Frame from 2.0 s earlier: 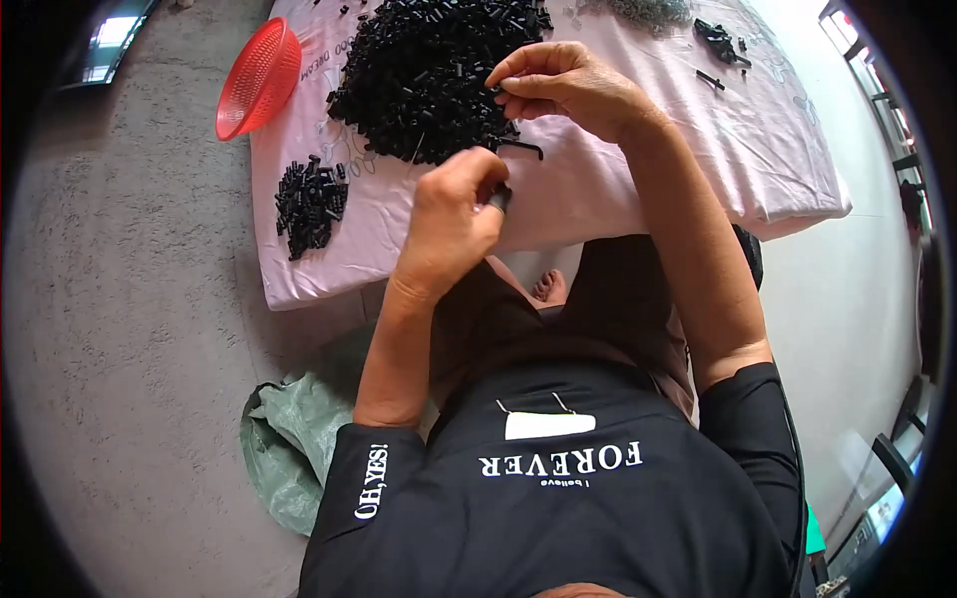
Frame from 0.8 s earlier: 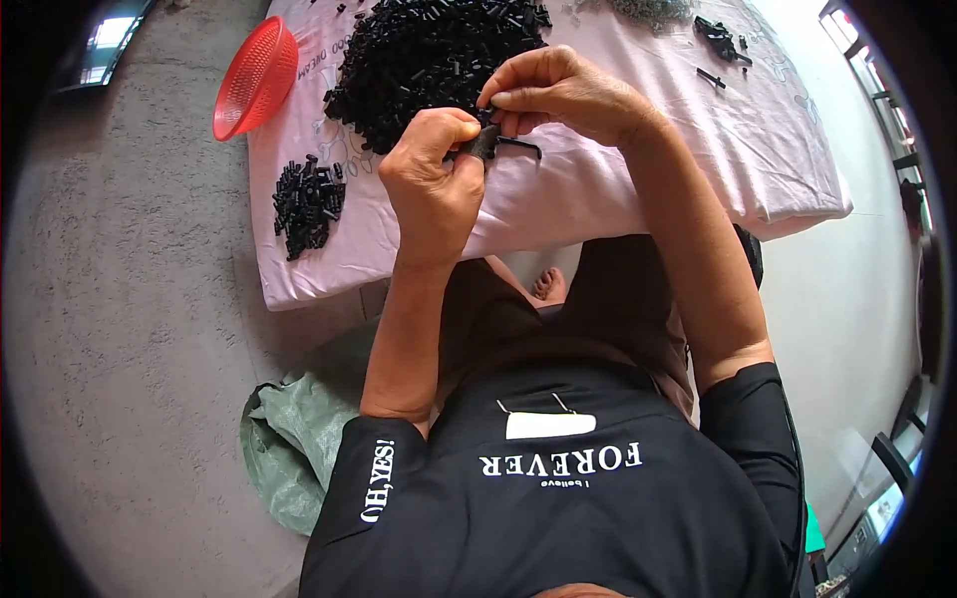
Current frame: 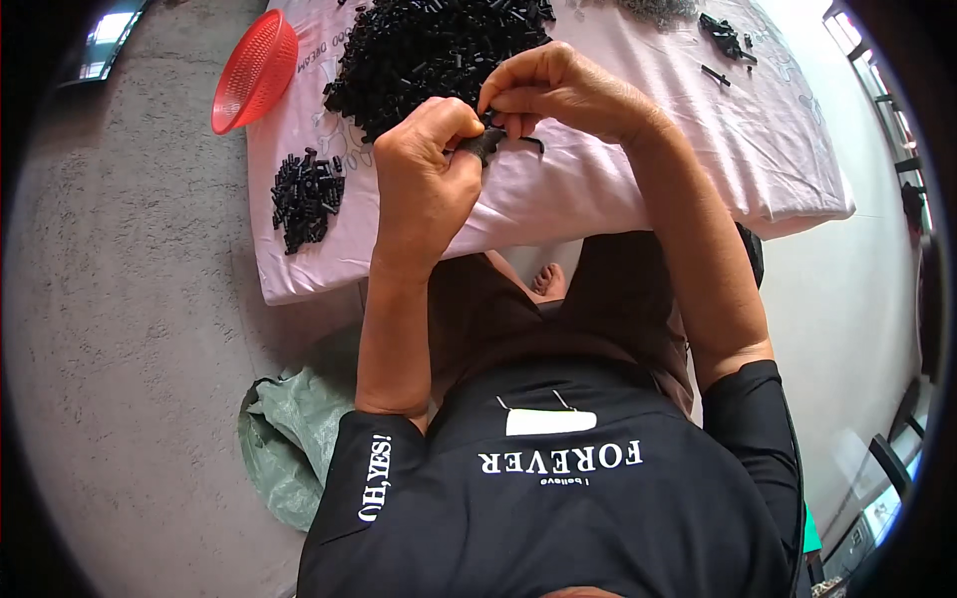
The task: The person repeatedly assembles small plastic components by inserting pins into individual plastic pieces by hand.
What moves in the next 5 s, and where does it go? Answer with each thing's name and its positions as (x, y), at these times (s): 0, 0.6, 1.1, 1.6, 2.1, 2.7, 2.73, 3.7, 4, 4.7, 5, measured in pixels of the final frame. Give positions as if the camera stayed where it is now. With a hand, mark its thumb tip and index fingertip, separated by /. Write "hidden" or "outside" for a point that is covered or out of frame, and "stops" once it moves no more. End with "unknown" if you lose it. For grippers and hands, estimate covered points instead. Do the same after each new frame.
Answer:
small black plastic piece: (489, 118) (481, 100) (485, 97) (485, 99) (487, 97) (481, 94) stops
left hand: (463, 149)/(473, 130) (461, 138)/(467, 118) (462, 133)/(469, 113) (463, 132)/(470, 114) (465, 135)/(475, 116) (465, 133)/(471, 115) (464, 134)/(468, 116) (466, 124)/(464, 117) (461, 130)/(461, 119) stops
right hand: (496, 107)/(483, 112) (494, 93)/(475, 95) (499, 83)/(478, 86) (494, 90)/(477, 91) (499, 80)/(476, 83) (498, 78)/(475, 79) (497, 79)/(475, 79) (484, 90)/(468, 89) (486, 90)/(470, 91) (491, 77)/(470, 80) (490, 80)/(470, 81)

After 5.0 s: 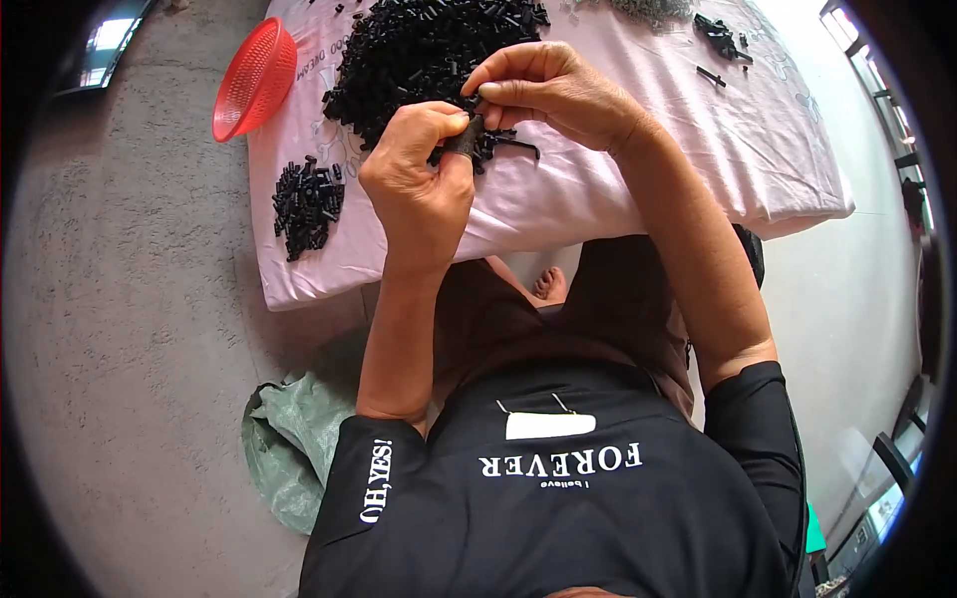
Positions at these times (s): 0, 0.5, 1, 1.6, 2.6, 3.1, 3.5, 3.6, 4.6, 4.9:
small black plastic piece: (471, 103) (476, 113) (478, 106) (482, 107) (481, 113) (481, 119) (398, 129) (357, 158) hidden hidden
left hand: (453, 141)/(459, 122) (447, 151)/(463, 126) (449, 148)/(465, 123) (464, 143)/(470, 96) (472, 145)/(483, 97) (460, 150)/(480, 101) (422, 146)/(426, 106) (379, 162)/(373, 132) (460, 168)/(470, 145) (453, 144)/(455, 129)
right hand: (483, 87)/(463, 89) (483, 97)/(467, 100) (481, 98)/(463, 102) (484, 94)/(464, 84) (485, 108)/(463, 91) (485, 113)/(466, 97) (481, 95)/(470, 88) (489, 81)/(480, 80) (496, 73)/(493, 74) (490, 95)/(481, 93)

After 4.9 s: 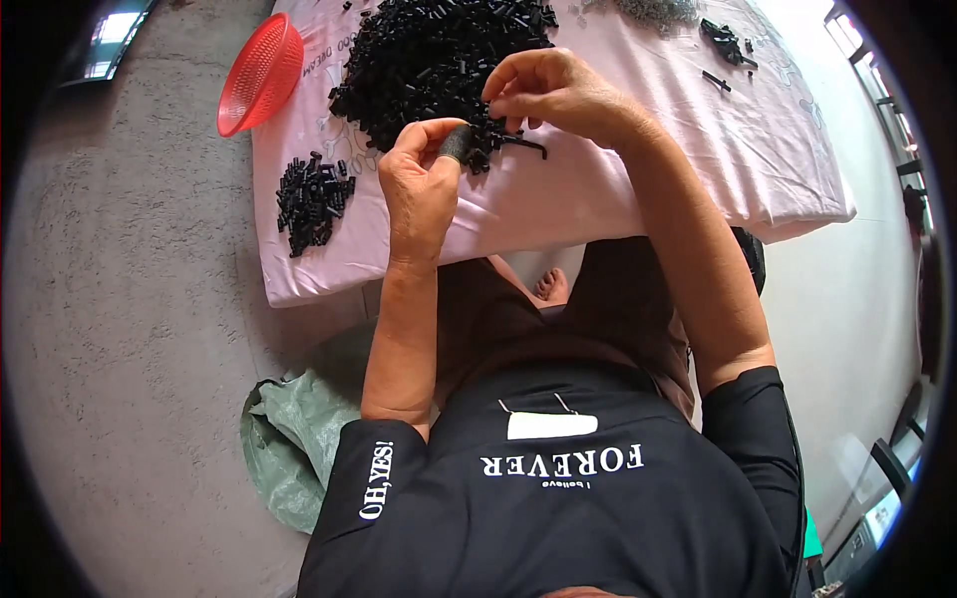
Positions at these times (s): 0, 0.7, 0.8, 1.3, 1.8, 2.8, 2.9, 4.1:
small black plastic piece: hidden hidden hidden (523, 55) (509, 60) (488, 98) (488, 97) hidden
small black plastic piece: hidden hidden hidden hidden (448, 73) (479, 97) (478, 94) hidden
left hand: (459, 142)/(462, 127) (491, 135)/(500, 116) (505, 138)/(509, 120) (452, 100)/(459, 84) (436, 91)/(440, 70) (470, 114)/(479, 82) (469, 113)/(477, 83) outside/(623, 579)
right hand: (498, 94)/(488, 92) (522, 62)/(502, 54) (528, 59)/(509, 51) (528, 59)/(512, 53) (512, 71)/(506, 55) (490, 100)/(487, 94) (490, 101)/(487, 95) (571, 11)/(563, 7)

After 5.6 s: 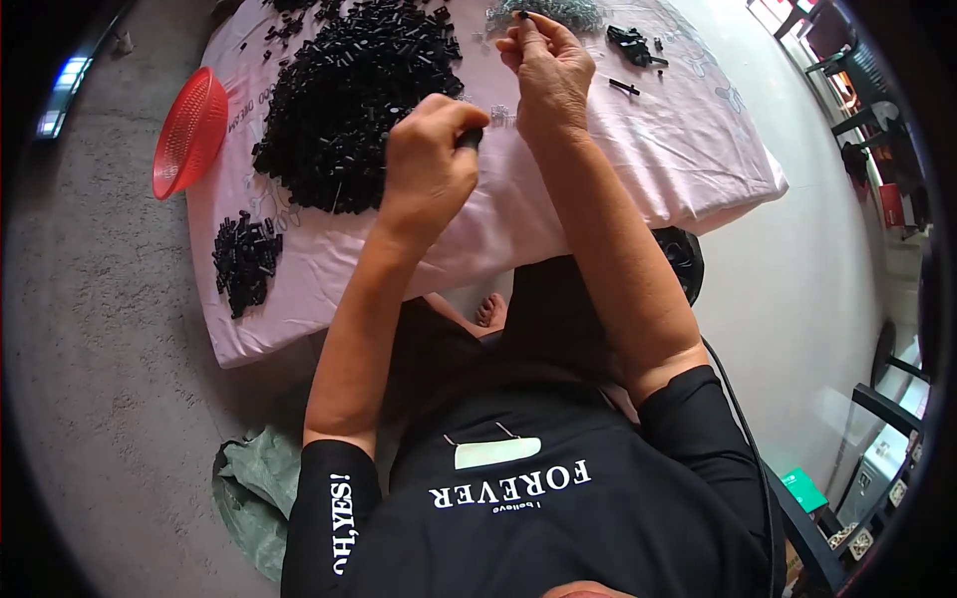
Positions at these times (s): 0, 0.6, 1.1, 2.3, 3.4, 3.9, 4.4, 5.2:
small black plastic piece: (522, 15) (546, 10) (510, 18) (401, 150) (398, 152) (405, 142) (399, 142) (397, 157)
small metal spring pin: hidden hidden (458, 140) (394, 148) (392, 151) hidden hidden hidden
left hand: (441, 147)/(462, 122) (495, 127)/(503, 112) (436, 161)/(453, 134) (373, 179)/(385, 149) (375, 189)/(379, 155) (391, 186)/(394, 163) (402, 171)/(393, 155) (381, 190)/(380, 165)
right hand: (511, 20)/(508, 18) (552, 15)/(548, 13) (516, 22)/(512, 21) (405, 145)/(396, 154) (399, 145)/(396, 159) (402, 132)/(396, 144) (401, 132)/(395, 138) (402, 146)/(395, 153)

